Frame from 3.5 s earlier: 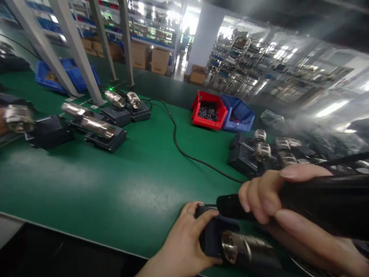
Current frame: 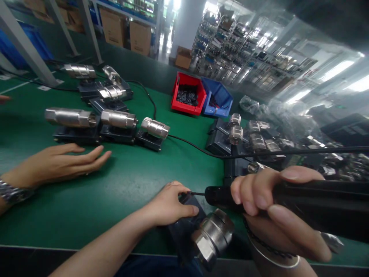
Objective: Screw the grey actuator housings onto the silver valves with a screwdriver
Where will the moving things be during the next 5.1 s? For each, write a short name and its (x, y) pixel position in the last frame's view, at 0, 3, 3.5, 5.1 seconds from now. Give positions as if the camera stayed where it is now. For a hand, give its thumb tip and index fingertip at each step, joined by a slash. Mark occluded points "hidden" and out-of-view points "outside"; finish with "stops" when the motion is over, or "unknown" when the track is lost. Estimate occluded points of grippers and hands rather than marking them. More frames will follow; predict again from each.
black electric screwdriver: (288, 202) hidden outside hidden
silver valve with grey actuator housing: (201, 232) (222, 157) stops
silver valve with grey actuator housing: (153, 133) (196, 228) (183, 221) (181, 239)
left hand: (197, 212)/(194, 200) (168, 227)/(179, 191) (163, 223)/(170, 202) (173, 239)/(173, 200)

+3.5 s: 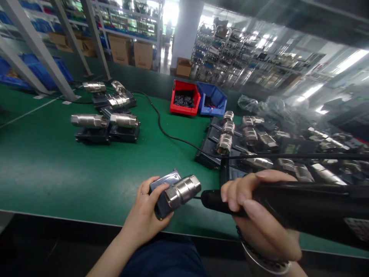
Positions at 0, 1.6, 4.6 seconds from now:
black electric screwdriver: (285, 205) (206, 163) (239, 164)
silver valve with grey actuator housing: (174, 193) (172, 204) (178, 203)
left hand: (163, 207)/(168, 186) (171, 219)/(171, 187) (178, 205)/(173, 179)
right hand: (248, 198)/(265, 177) (216, 172)/(229, 135) (250, 165)/(265, 136)

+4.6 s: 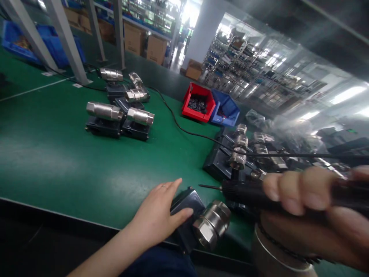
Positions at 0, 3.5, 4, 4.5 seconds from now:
black electric screwdriver: (297, 197) hidden hidden outside
silver valve with grey actuator housing: (138, 123) (151, 121) (211, 216) (197, 221)
left hand: (187, 216)/(182, 185) (141, 127)/(140, 116) (201, 223)/(197, 185) (176, 233)/(182, 206)

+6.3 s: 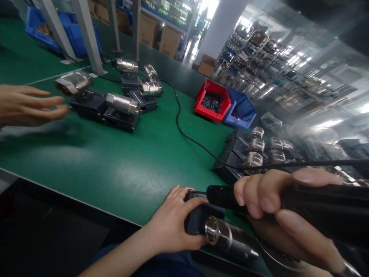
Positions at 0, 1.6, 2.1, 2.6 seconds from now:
left hand: (205, 245)/(208, 202) (195, 245)/(207, 201) (194, 241)/(207, 201) (203, 211)/(203, 187)

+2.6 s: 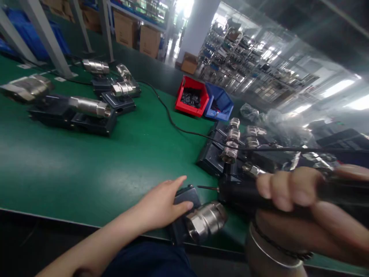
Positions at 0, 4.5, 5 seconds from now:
black electric screwdriver: hidden (159, 186) (150, 178)
silver valve with grey actuator housing: (196, 217) (227, 159) (227, 159)
left hand: (185, 206)/(186, 182) (198, 201)/(206, 194) (97, 123)/(101, 109)

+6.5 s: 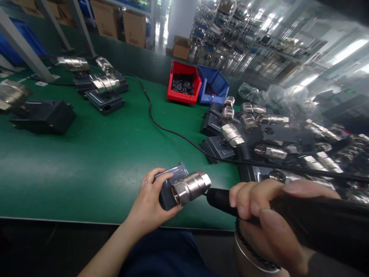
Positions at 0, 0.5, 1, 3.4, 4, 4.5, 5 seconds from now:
black electric screwdriver: (288, 215) (302, 242) (240, 174) hidden (282, 161) (243, 146) (235, 144)
silver valve with grey actuator housing: (182, 187) (183, 187) (185, 197) (183, 197) (184, 199) (186, 202) (187, 202)
left hand: (174, 203)/(172, 176) (173, 205)/(172, 175) (179, 213)/(175, 179) (172, 213)/(180, 179) (174, 189)/(180, 170) (181, 189)/(185, 162) (182, 189)/(186, 162)
right hand: (259, 208)/(296, 194) (274, 244)/(305, 226) unknown

